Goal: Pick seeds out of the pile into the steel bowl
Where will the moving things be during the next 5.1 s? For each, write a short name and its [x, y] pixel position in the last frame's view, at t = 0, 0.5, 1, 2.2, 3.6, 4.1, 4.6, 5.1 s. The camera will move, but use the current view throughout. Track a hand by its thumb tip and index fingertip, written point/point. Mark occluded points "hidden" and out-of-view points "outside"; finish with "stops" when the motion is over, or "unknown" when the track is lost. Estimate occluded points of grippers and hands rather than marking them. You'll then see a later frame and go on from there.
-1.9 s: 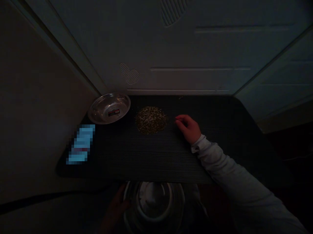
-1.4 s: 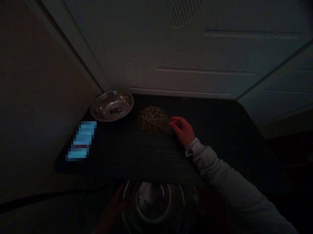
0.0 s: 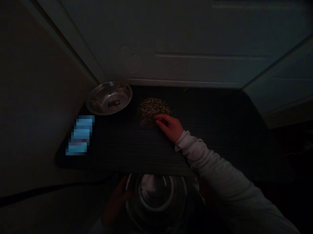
clear plastic card: [149, 122] [149, 121] [149, 122] [147, 122] [146, 127] [145, 128] [145, 129] [145, 131]
right hand: [157, 123]/[154, 119] [157, 122]/[153, 118] [157, 122]/[152, 119] [154, 121]/[150, 118] [152, 125]/[148, 121] [152, 126]/[148, 123] [152, 127]/[147, 124] [152, 128]/[148, 125]

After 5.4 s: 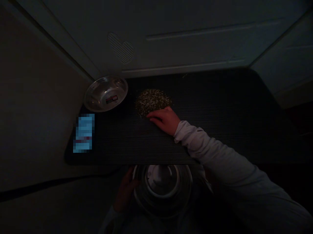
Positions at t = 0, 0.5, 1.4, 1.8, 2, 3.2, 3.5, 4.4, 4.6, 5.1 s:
clear plastic card: [144, 125] [144, 126] [145, 128] [145, 127] [145, 127] [144, 132] [144, 135] [145, 141] stops
right hand: [151, 120]/[146, 118] [152, 121]/[147, 119] [152, 124]/[147, 122] [153, 122]/[148, 120] [152, 123]/[148, 120] [151, 128]/[146, 126] [151, 130]/[146, 128] [152, 135]/[148, 133] stops

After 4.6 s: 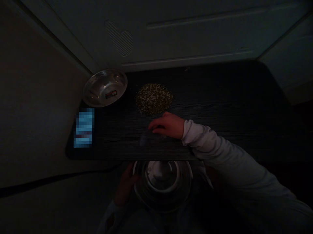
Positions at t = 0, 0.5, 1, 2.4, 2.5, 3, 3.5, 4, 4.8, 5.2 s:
clear plastic card: [146, 137] [147, 136] [149, 135] [173, 133] [174, 133] [172, 135] [172, 134] [171, 135] [168, 135] [168, 136]
right hand: [153, 132]/[149, 130] [154, 132]/[149, 130] [154, 130]/[149, 127] [173, 132]/[168, 129] [173, 132]/[168, 129] [173, 134]/[168, 131] [172, 134]/[167, 129] [172, 135]/[167, 131] [171, 136]/[166, 133] [172, 137]/[166, 133]

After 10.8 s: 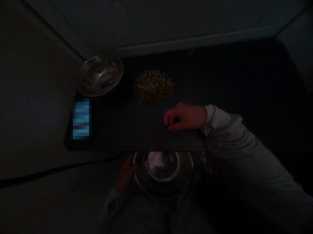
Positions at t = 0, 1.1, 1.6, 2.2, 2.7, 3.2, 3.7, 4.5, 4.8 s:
clear plastic card: [168, 130] [168, 129] [166, 130] [165, 130] [161, 133] [160, 132] [161, 133] [167, 129] [172, 129]
right hand: [170, 130]/[167, 127] [169, 130]/[167, 127] [167, 130]/[165, 126] [168, 131]/[165, 127] [166, 132]/[163, 128] [167, 133]/[164, 128] [168, 134]/[165, 129] [174, 128]/[171, 125] [180, 128]/[177, 126]

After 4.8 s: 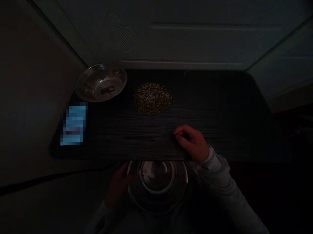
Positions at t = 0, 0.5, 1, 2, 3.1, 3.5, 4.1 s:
clear plastic card: [171, 138] [184, 151] [180, 152] [174, 148] [174, 153] stops
right hand: [178, 138]/[175, 136] [189, 150]/[187, 146] [186, 152]/[183, 149] [180, 148]/[177, 144] [180, 155]/[177, 151] stops

